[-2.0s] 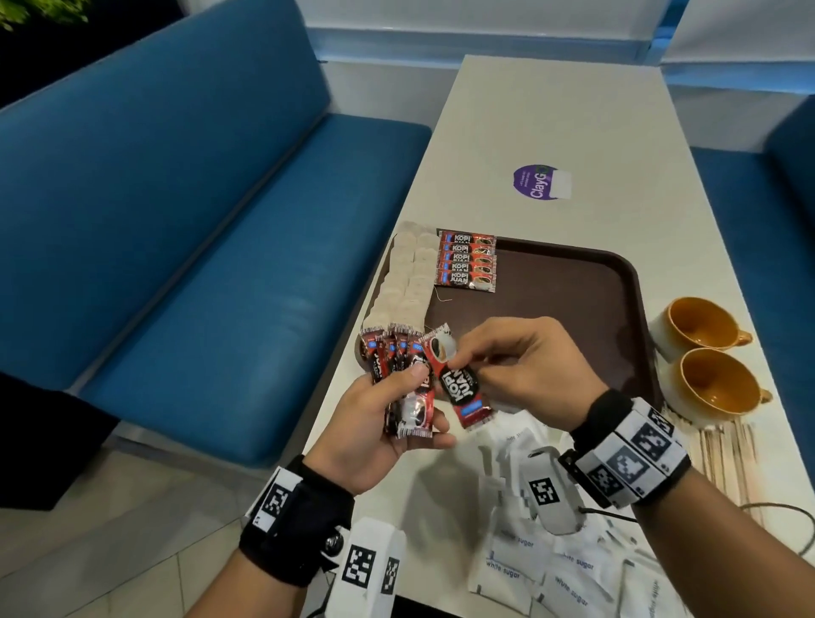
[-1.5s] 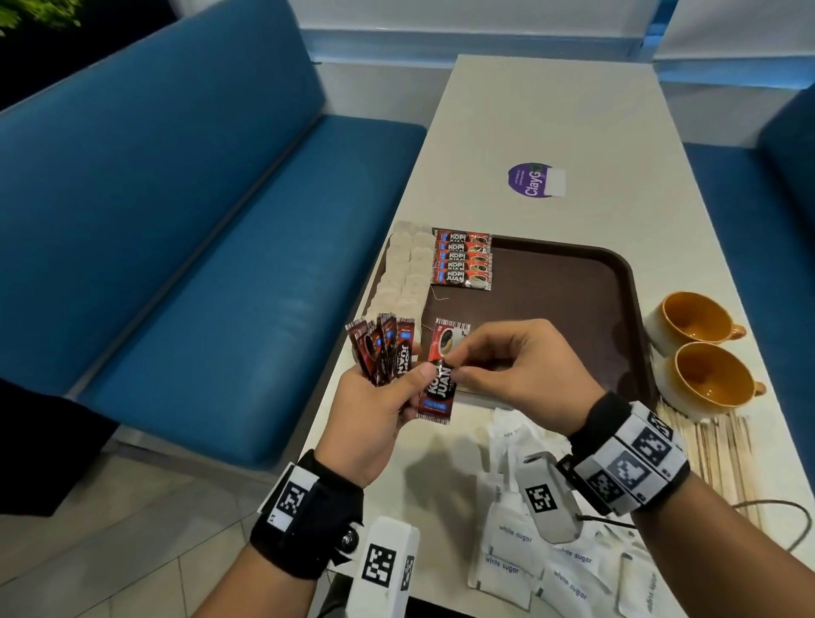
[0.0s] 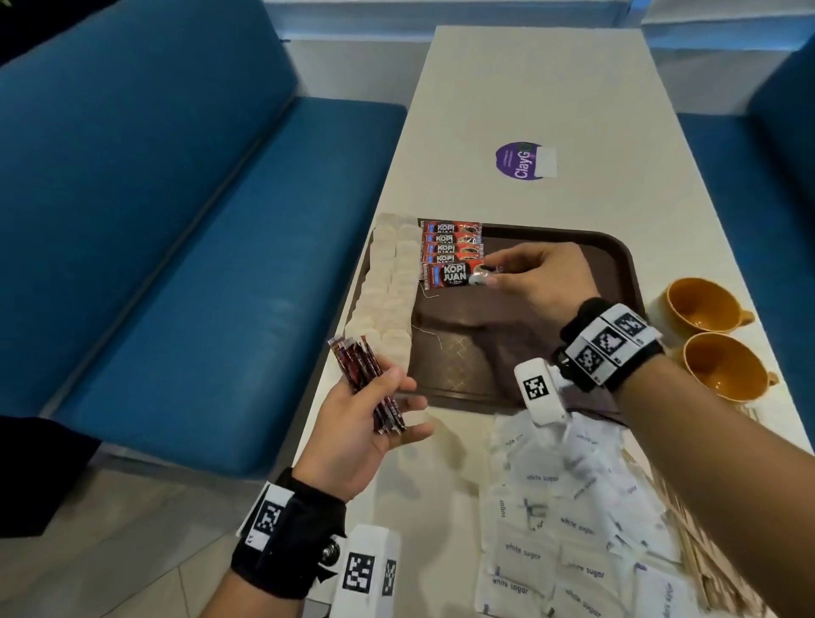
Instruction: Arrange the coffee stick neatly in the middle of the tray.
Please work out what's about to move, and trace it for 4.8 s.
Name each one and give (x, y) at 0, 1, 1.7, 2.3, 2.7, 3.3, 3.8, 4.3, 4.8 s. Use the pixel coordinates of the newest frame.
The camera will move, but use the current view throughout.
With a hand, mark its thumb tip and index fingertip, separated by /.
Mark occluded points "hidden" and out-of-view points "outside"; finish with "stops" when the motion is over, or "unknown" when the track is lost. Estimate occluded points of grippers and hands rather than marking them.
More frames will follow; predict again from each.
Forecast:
bunch of red coffee sticks: (368, 382) (366, 377) (384, 392) (370, 398) (346, 389) (320, 381) (347, 385) (365, 384) (365, 381)
red Kopi Juan coffee stick: hidden hidden (399, 383) (464, 366) (440, 404) (433, 368) (450, 296) stops
left hand: (398, 370)/(397, 368) (395, 373)/(395, 364) (413, 424)/(436, 380) (423, 400)/(407, 407) (411, 408)/(370, 409) (377, 373)/(351, 387) (371, 383)/(376, 362) (385, 385)/(394, 367) (385, 389)/(394, 367)
right hand: (478, 279)/(485, 265) (469, 293)/(471, 282) (430, 358)/(426, 341) (453, 387)/(450, 368) (454, 415)/(447, 385) (473, 365)/(470, 351) (472, 307)/(472, 293) (469, 307)/(468, 295) (470, 288)/(470, 277)

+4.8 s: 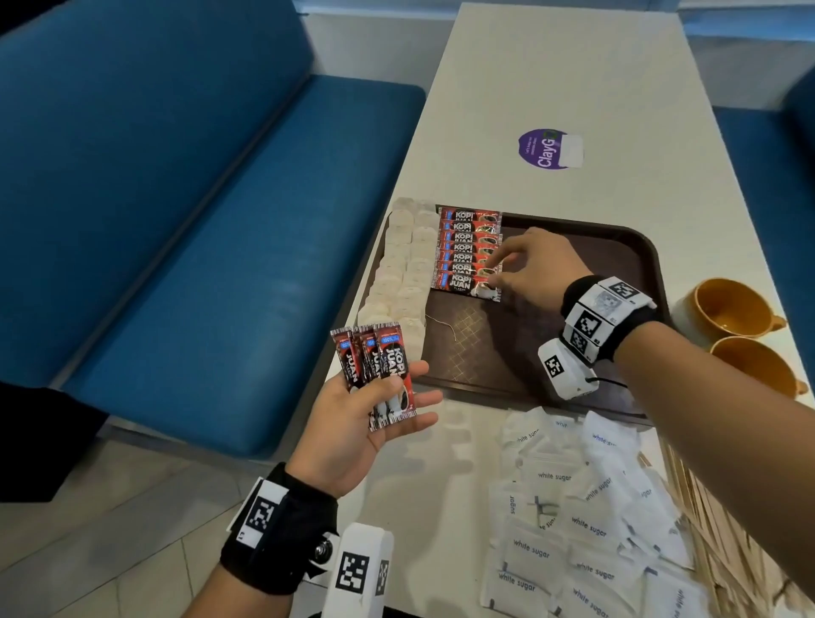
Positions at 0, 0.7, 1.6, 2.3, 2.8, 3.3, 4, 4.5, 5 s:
bunch of red coffee sticks: (378, 370) (373, 386) (345, 375) (364, 378) stops
red Kopi Juan coffee stick: (395, 370) (440, 380) (436, 383) (470, 283) (468, 294) (462, 298) stops
left hand: (398, 379)/(408, 356) (435, 410)/(409, 410) (418, 402)/(376, 400) (406, 384)/(393, 388) (402, 384)/(391, 386) stops
right hand: (488, 279)/(489, 268) (442, 397)/(462, 394) (482, 387)/(484, 376) (501, 307)/(503, 286) (491, 304)/(487, 290) (472, 318)/(481, 303) (475, 320)/(476, 291) (482, 297)/(486, 282) (482, 288)/(492, 256)

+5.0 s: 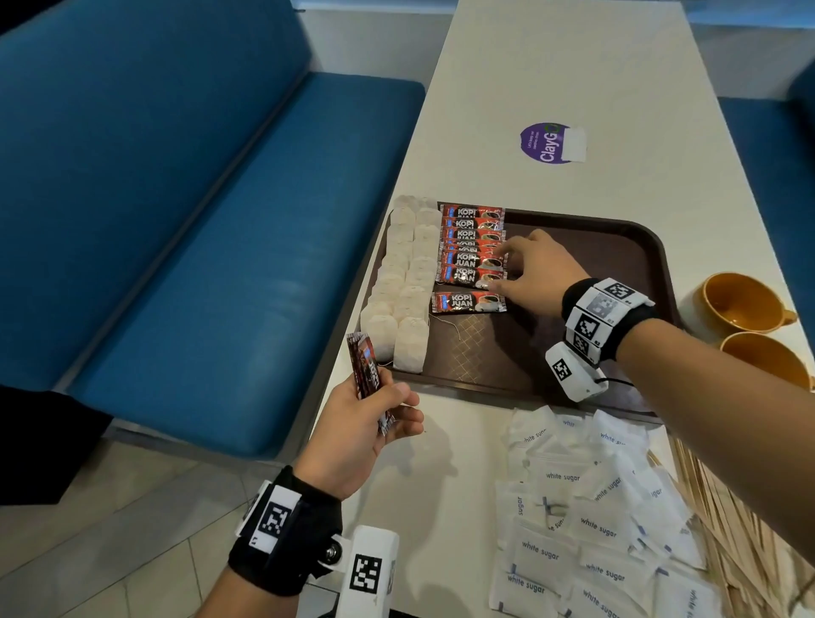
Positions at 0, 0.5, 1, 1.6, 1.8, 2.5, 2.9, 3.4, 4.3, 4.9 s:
bunch of red coffee sticks: (368, 375) (366, 374) (369, 376) (370, 376) (368, 377) (364, 375) (383, 373) (388, 363) (361, 369) (365, 382)
red Kopi Juan coffee stick: (467, 302) (467, 302) (465, 301) (474, 325) (473, 292) (468, 292) stops
red Kopi Juan coffee stick: hidden hidden hidden hidden hidden hidden (393, 373) (438, 367) (474, 395) (472, 299)
left hand: (402, 387)/(393, 389) (401, 386)/(392, 388) (404, 386)/(397, 388) (403, 387)/(396, 389) (402, 386)/(395, 387) (399, 386)/(390, 386) (399, 401)/(420, 373) (433, 390)/(443, 368) (428, 396)/(388, 398) (407, 388)/(397, 381)
right hand: (486, 286)/(496, 253) (471, 289)/(474, 255) (475, 317)/(474, 299) (483, 324)/(485, 315) (485, 290)/(486, 286) (482, 291)/(490, 278) (483, 283)/(498, 276) (451, 366)/(459, 359) (491, 382)/(496, 356) (502, 302)/(506, 291)

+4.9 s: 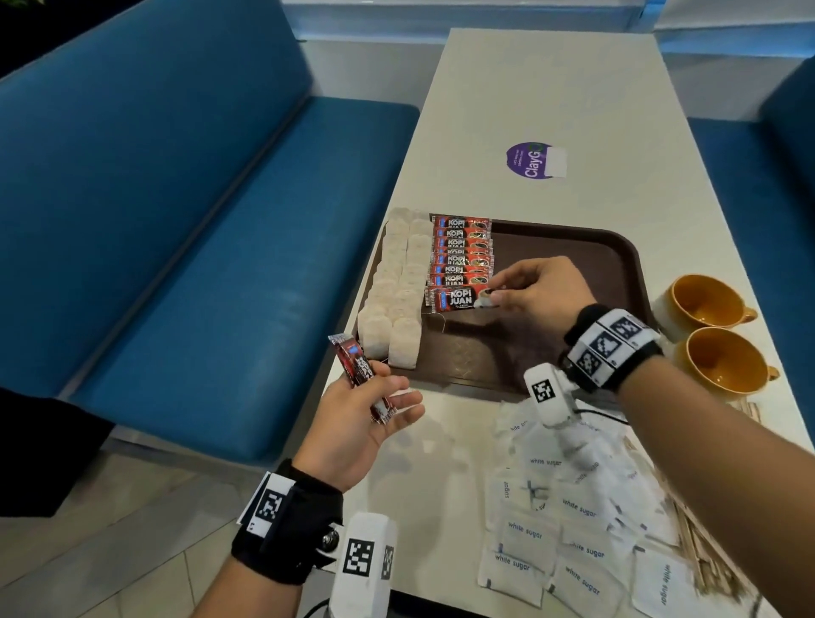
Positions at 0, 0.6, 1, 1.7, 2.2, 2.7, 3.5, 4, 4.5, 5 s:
bunch of red coffee sticks: (362, 373) (359, 371) (360, 370) (357, 371) (354, 371) (355, 371) (390, 370) (391, 373) (355, 361) (369, 384)
red Kopi Juan coffee stick: hidden hidden hidden hidden hidden hidden (434, 358) (459, 361) (455, 367) (482, 296)
left hand: (401, 379)/(391, 372) (396, 376)/(388, 370) (395, 378)/(388, 371) (390, 377)/(385, 371) (389, 377)/(384, 370) (392, 376)/(384, 369) (431, 381)/(441, 366) (439, 389)/(427, 402) (416, 385)/(382, 387) (397, 395)/(418, 371)
right hand: (488, 303)/(491, 292) (477, 311)/(489, 300) (474, 312)/(489, 305) (457, 317)/(458, 289) (456, 312)/(463, 292) (493, 288)/(490, 276) (452, 335)/(456, 324) (472, 371)/(481, 368) (501, 359)/(503, 356) (510, 298)/(508, 287)

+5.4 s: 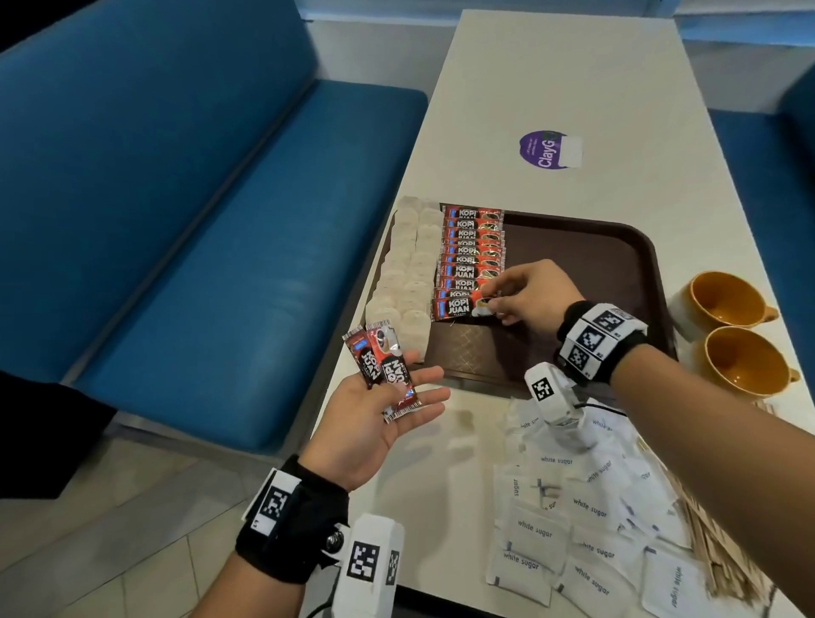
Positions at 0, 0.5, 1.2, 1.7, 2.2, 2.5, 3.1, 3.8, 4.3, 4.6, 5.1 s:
red Kopi Juan coffee stick: (395, 367) (390, 365) (428, 355) (464, 359) (469, 352) (462, 356) (469, 309) (466, 325) stops
red Kopi Juan coffee stick: (368, 363) (362, 362) (373, 354) (376, 366) (355, 357) (350, 361) (372, 363) (371, 364) (419, 347) (451, 356) (467, 357)
left hand: (403, 390)/(419, 362) (397, 387)/(414, 358) (416, 368)/(422, 370) (439, 375)/(403, 401) (428, 382)/(383, 394) (414, 377)/(380, 392) (412, 387)/(390, 388) (391, 389)/(405, 378) (426, 379)/(430, 365) (459, 402)/(436, 385) (436, 359)/(426, 345)
right hand: (491, 309)/(486, 301) (485, 318)/(489, 309) (469, 318)/(468, 293) (497, 369)/(503, 356) (504, 367)/(539, 345) (503, 371)/(504, 353) (489, 320)/(491, 306) (481, 318)/(484, 310) (459, 340)/(465, 312) (456, 378)/(459, 378) (494, 361)/(498, 344)

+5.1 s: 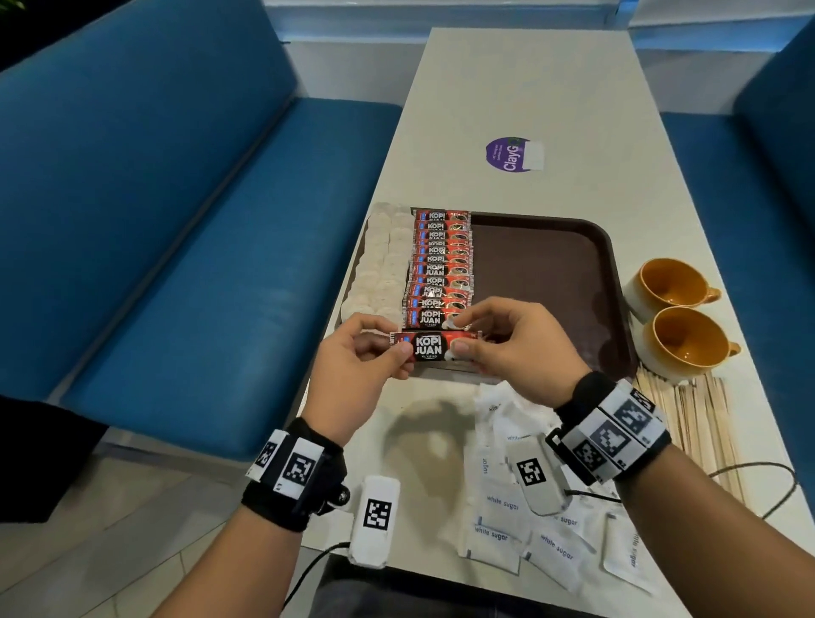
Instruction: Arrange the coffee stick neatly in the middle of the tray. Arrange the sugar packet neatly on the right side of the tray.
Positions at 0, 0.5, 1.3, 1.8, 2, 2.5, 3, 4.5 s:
red Kopi Juan coffee stick: (433, 345) (434, 328) stops
pile of white sugar packets: (542, 484) (542, 484) (542, 484) (542, 484) (558, 486) (549, 472) (530, 468) (483, 463)
left hand: (403, 348)/(393, 335) (422, 354)/(421, 333) (441, 362)/(421, 326) (515, 463)/(530, 408) (552, 581)/(615, 466) (594, 586)/(638, 515) (585, 581)/(613, 510) (449, 557)/(463, 451)
right hand: (456, 346)/(459, 331) (461, 329)/(461, 321) (458, 325)/(467, 321) (542, 366)/(540, 355) (595, 430)/(591, 407) (645, 469)/(657, 464) (646, 470)/(649, 466) (737, 451)/(724, 437)

